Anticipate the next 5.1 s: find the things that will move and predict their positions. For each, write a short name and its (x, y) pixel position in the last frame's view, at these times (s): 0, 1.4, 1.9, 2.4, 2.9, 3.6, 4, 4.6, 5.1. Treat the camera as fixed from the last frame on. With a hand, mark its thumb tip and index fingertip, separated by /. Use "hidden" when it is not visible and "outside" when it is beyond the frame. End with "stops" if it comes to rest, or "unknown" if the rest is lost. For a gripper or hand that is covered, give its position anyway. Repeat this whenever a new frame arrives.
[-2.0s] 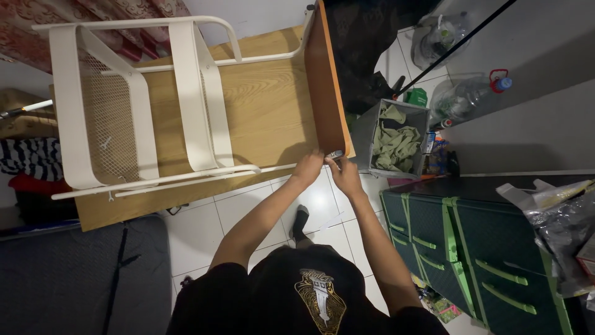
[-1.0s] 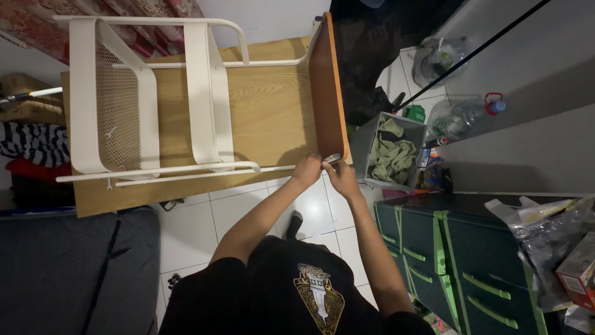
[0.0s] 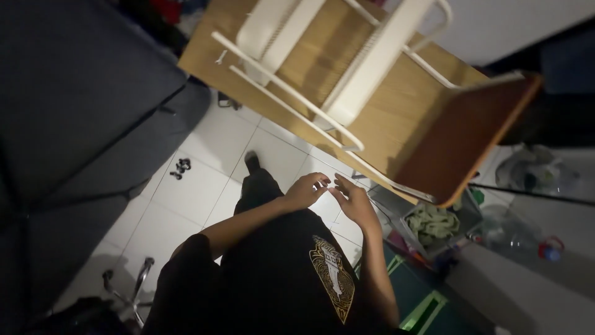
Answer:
small metal hex key: hidden hidden (254, 98) (289, 138) (338, 175) (384, 188) (387, 191) (383, 191) (377, 191)
left hand: (327, 189)/(329, 182) (267, 68)/(267, 68) (260, 89)/(262, 91) (295, 133)/(296, 131) (346, 171)/(349, 174) (394, 193)/(395, 191) (397, 198)/(399, 194) (392, 198)/(393, 194) (384, 194)/(383, 195)
right hand: (330, 190)/(336, 174) (255, 103)/(258, 99) (275, 104)/(276, 100) (297, 136)/(296, 132) (365, 186)/(365, 181) (393, 205)/(422, 202) (396, 208)/(421, 202) (398, 213)/(419, 204) (393, 215)/(413, 205)

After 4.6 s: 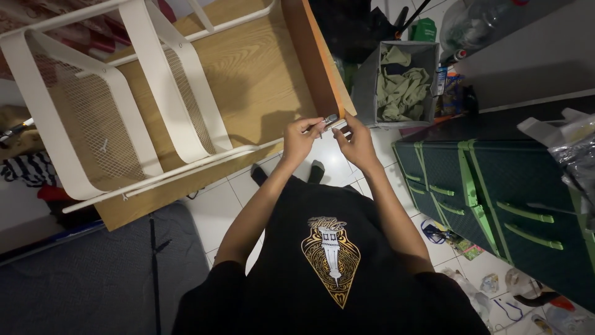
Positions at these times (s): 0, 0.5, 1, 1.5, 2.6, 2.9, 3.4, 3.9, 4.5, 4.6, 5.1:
small metal hex key: (312, 128) (312, 131) (310, 135) (313, 137) (312, 138) (310, 132) (310, 142) (315, 129) (313, 128) (314, 129) (309, 133)
left hand: (322, 125)/(322, 120) (317, 128)/(320, 128) (316, 130)/(319, 131) (313, 127)/(315, 130) (311, 130)/(314, 134) (312, 130)/(314, 131) (316, 130)/(322, 132) (311, 130)/(315, 129) (311, 121)/(311, 119) (313, 118)/(318, 126) (315, 130)/(319, 126)
right hand: (335, 131)/(338, 107) (333, 137)/(336, 114) (331, 139)/(334, 116) (329, 138)/(331, 116) (329, 137)/(330, 118) (330, 138)/(331, 117) (332, 135)/(332, 114) (333, 137)/(334, 114) (331, 132)/(331, 110) (331, 132)/(330, 110) (327, 123)/(324, 116)

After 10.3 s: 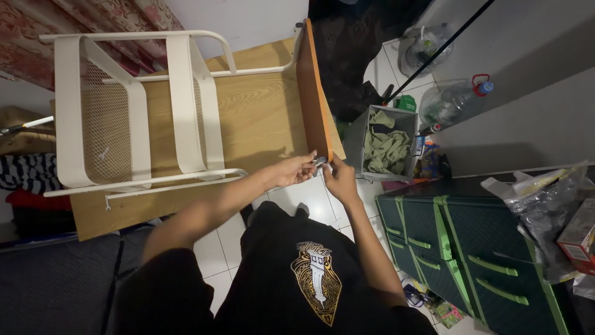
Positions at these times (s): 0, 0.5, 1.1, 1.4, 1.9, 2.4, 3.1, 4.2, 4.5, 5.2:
small metal hex key: (312, 164) (311, 165) (300, 158) (295, 157) (304, 167) stops
left hand: (314, 154)/(314, 168) (314, 160)/(315, 164) (303, 148)/(304, 154) (300, 157)/(301, 162) (312, 167)/(312, 164) (315, 167)/(315, 164) (312, 168)/(314, 167) (311, 160)/(311, 165) (309, 161)/(310, 166) (311, 167)/(311, 162)
right hand: (325, 165)/(326, 151) (326, 160)/(327, 154) (320, 170)/(326, 158) (321, 175)/(327, 166) (321, 175)/(325, 162) (319, 174)/(323, 163) (319, 174)/(324, 164) (318, 173)/(320, 163) stops

